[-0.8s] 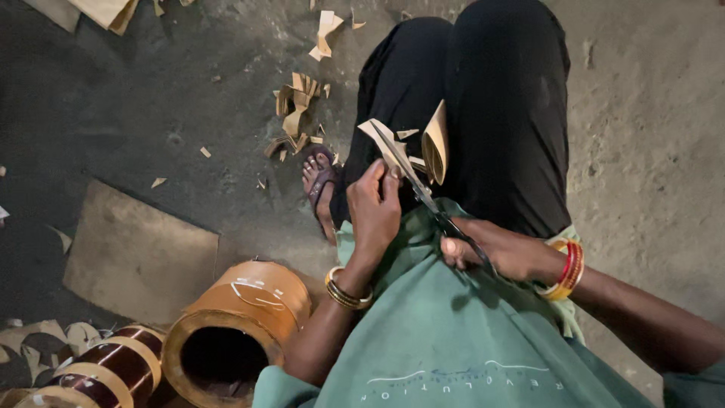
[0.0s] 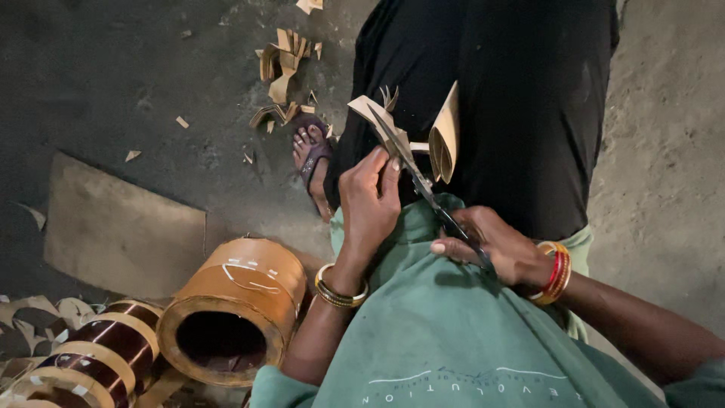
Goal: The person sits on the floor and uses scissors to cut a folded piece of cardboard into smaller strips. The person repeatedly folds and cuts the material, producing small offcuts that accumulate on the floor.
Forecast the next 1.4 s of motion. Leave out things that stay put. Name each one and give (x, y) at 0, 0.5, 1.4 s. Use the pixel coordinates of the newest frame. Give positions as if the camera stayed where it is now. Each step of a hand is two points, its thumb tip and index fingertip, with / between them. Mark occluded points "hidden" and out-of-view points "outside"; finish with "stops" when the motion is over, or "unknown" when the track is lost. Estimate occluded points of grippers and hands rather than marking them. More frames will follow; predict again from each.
black-handled metal scissors: (432, 198) (423, 220) (441, 259)
folded cardboard strip: (381, 125) (366, 142) (379, 168)
left hand: (394, 158)/(398, 150) (380, 171)/(377, 191) (397, 194)/(404, 194)
right hand: (432, 248)/(457, 255) (454, 272)/(435, 274) (477, 303)/(447, 298)

